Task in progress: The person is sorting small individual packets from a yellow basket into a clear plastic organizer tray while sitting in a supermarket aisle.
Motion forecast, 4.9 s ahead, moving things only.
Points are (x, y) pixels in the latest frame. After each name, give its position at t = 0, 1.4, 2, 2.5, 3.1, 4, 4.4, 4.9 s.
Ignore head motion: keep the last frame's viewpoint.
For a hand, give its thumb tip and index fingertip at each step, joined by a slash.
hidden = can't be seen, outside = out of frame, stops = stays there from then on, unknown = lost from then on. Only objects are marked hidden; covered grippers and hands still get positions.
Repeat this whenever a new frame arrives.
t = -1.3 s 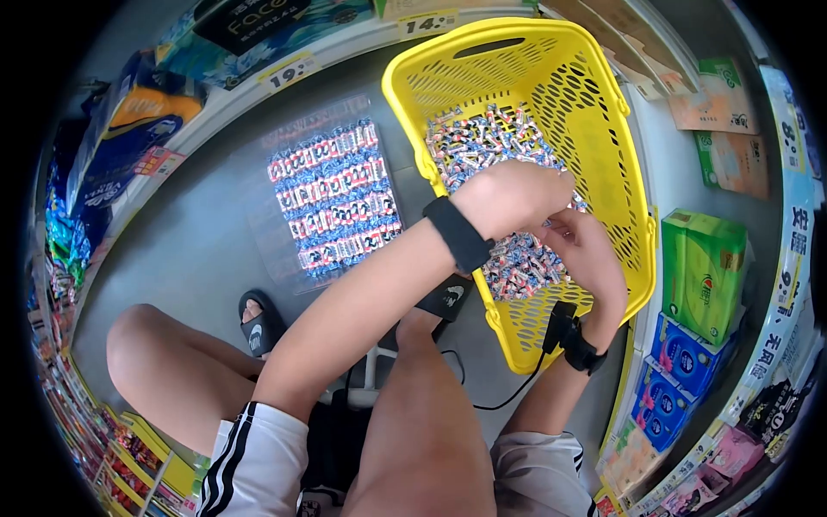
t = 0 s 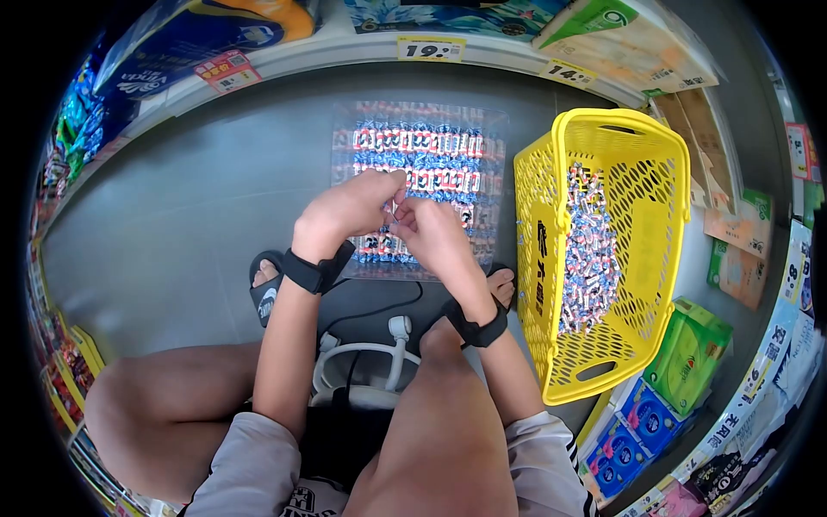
left hand: (384, 214)/(392, 198) (368, 209)/(367, 194) (372, 209)/(368, 196) (447, 204)/(438, 204) (576, 276)/(593, 266) (614, 281)/(612, 275) (587, 278)/(584, 272) (585, 275)/(586, 273)
right hand: (397, 224)/(404, 213) (364, 222)/(358, 219) (369, 222)/(371, 221) (420, 240)/(428, 237) (585, 288)/(584, 289) (593, 291)/(589, 277) (576, 288)/(578, 275) (577, 288)/(575, 273)

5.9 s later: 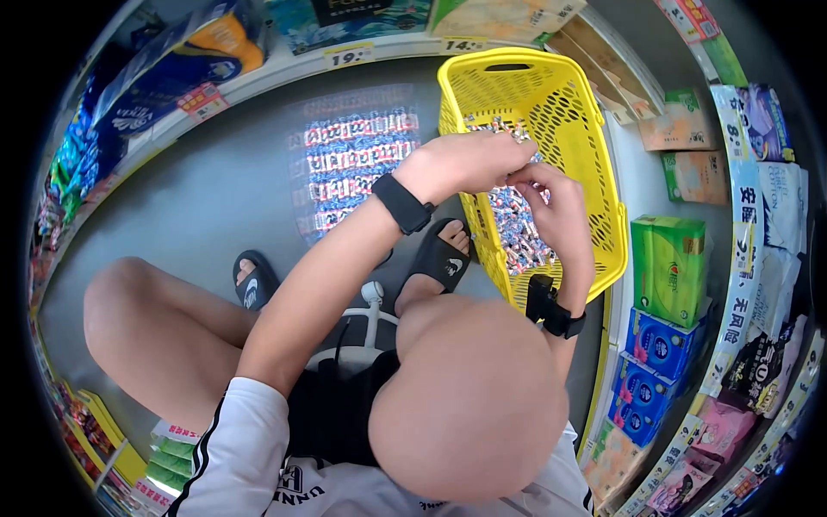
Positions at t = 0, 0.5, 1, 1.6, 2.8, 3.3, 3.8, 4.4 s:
small bunch of blue-white wrapped candies: (534, 162) (382, 177) (337, 186) hidden hidden hidden hidden hidden
left hand: (505, 170)/(507, 163) (364, 175)/(367, 172) (323, 183)/(330, 174) (327, 195)/(329, 189) (333, 207)/(335, 206) (333, 209)/(331, 205) (335, 214)/(328, 199) (335, 212)/(327, 199)
right hand: (519, 183)/(515, 176) (383, 183)/(373, 174) (335, 194)/(336, 178) (326, 186)/(328, 181) (328, 197)/(320, 187) (327, 199)/(318, 192) (339, 202)/(324, 190) (340, 202)/(326, 192)

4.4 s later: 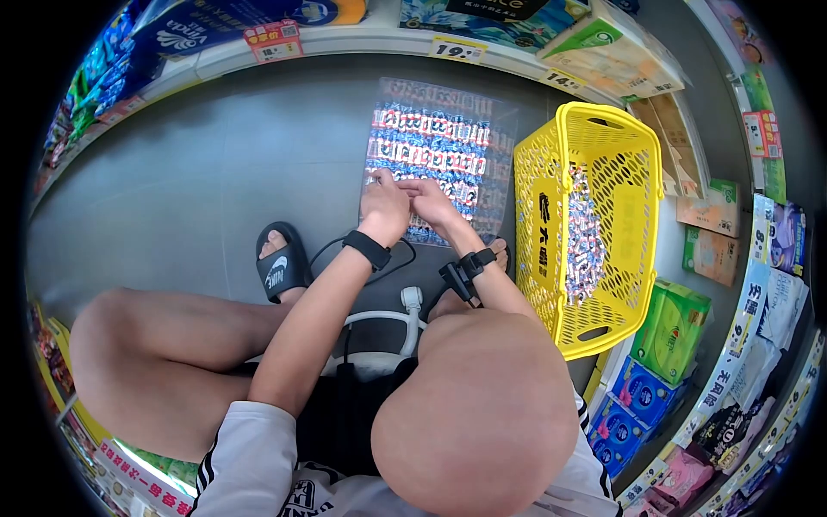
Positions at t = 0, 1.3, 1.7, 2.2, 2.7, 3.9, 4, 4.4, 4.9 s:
small bunch of blue-white wrapped candies: hidden hidden hidden hidden hidden (609, 239) (614, 243) (615, 252) (580, 223)
left hand: (396, 207)/(387, 190) (587, 239)/(589, 235) (591, 252)/(594, 254) (592, 231)/(591, 232) (576, 226)/(573, 216) (594, 238)/(593, 235) (596, 237)/(598, 237) (599, 237)/(610, 231) (567, 217)/(583, 211)
right hand: (405, 199)/(389, 183) (591, 250)/(587, 242) (596, 263)/(591, 257) (596, 258)/(588, 243) (575, 246)/(572, 227) (601, 241)/(601, 227) (601, 241)/(603, 229) (599, 241)/(607, 232) (575, 220)/(580, 208)

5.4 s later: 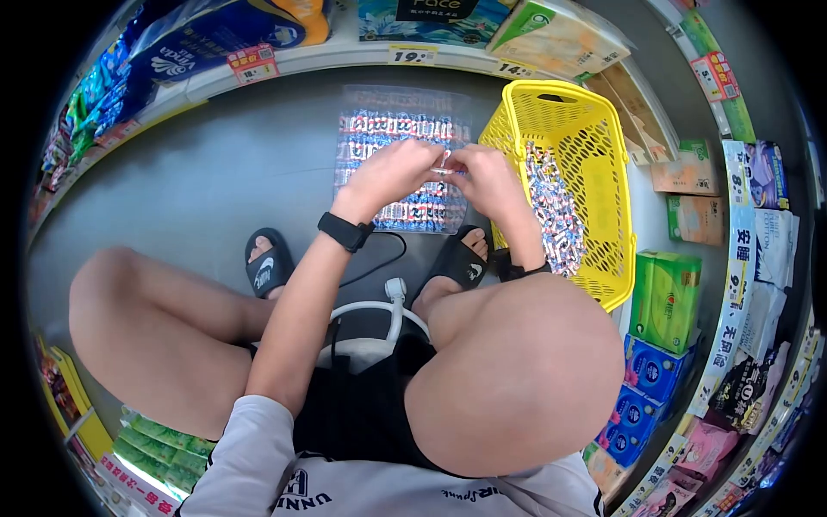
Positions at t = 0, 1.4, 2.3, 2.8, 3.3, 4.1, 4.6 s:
left hand: (434, 173)/(429, 161) (361, 163)/(363, 166) (356, 171)/(355, 177) (358, 171)/(353, 174) (357, 172)/(353, 175) (452, 153)/(461, 147) (545, 172)/(553, 173)
right hand: (449, 172)/(454, 160) (363, 184)/(371, 177) (366, 180)/(370, 178) (362, 181)/(367, 183) (362, 182)/(369, 182) (456, 176)/(462, 172) (558, 199)/(556, 196)

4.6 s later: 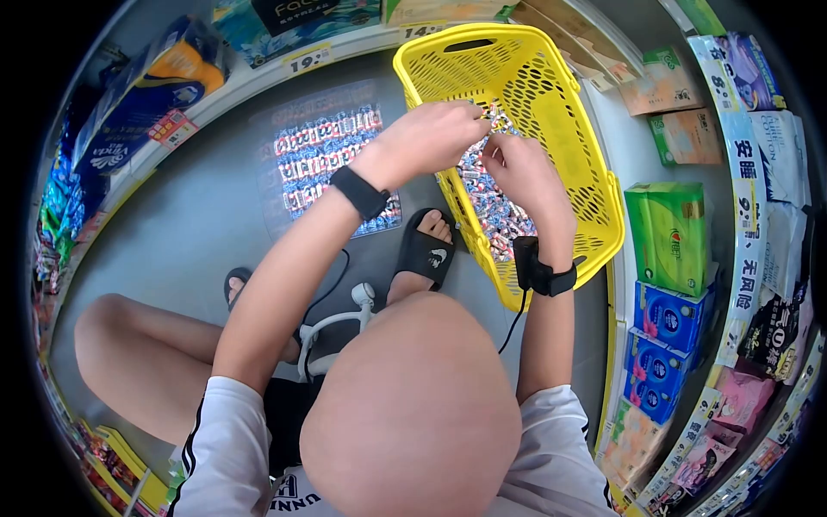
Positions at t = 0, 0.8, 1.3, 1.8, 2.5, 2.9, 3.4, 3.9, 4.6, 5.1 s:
small bunch of blue-white wrapped candies: hidden hidden hidden hidden (494, 156) (479, 143) (349, 152) (304, 170) (304, 196) (298, 196)
left hand: (458, 133)/(470, 129) (473, 148)/(471, 146) (477, 165)/(478, 161) (486, 179)/(480, 172) (467, 157)/(468, 154) (456, 146)/(465, 133) (341, 154)/(335, 145) (298, 183)/(290, 177) (320, 216)/(309, 214) (315, 215)/(294, 202)
right hand: (488, 157)/(488, 154) (486, 182)/(479, 178) (490, 188)/(474, 176) (492, 186)/(482, 179) (483, 166)/(482, 151) (469, 148)/(469, 132) (350, 155)/(350, 137) (308, 168)/(312, 161) (302, 187)/(305, 179) (299, 192)/(305, 179)

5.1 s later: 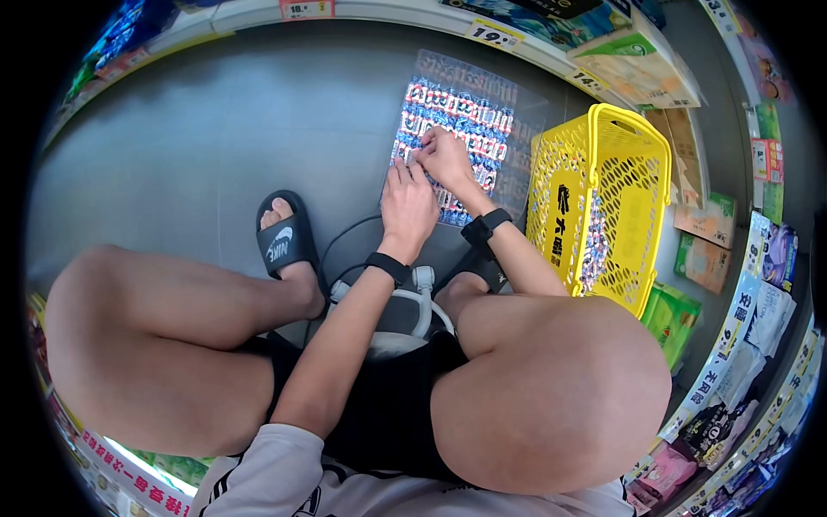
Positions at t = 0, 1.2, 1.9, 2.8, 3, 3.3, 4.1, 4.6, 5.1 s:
left hand: (426, 184)/(411, 159) (430, 186)/(409, 159) (485, 177)/(476, 168) (605, 248)/(606, 246) (593, 247)/(590, 246) (587, 247)/(588, 249) (580, 256)/(576, 250) (584, 257)/(582, 252) (587, 250)/(587, 248)
right hand: (414, 150)/(425, 141) (416, 155)/(423, 147) (482, 149)/(477, 141) (592, 253)/(587, 241) (584, 261)/(580, 247) (593, 266)/(586, 247) (566, 257)/(568, 247) (583, 242)/(581, 239) (589, 242)/(586, 237)

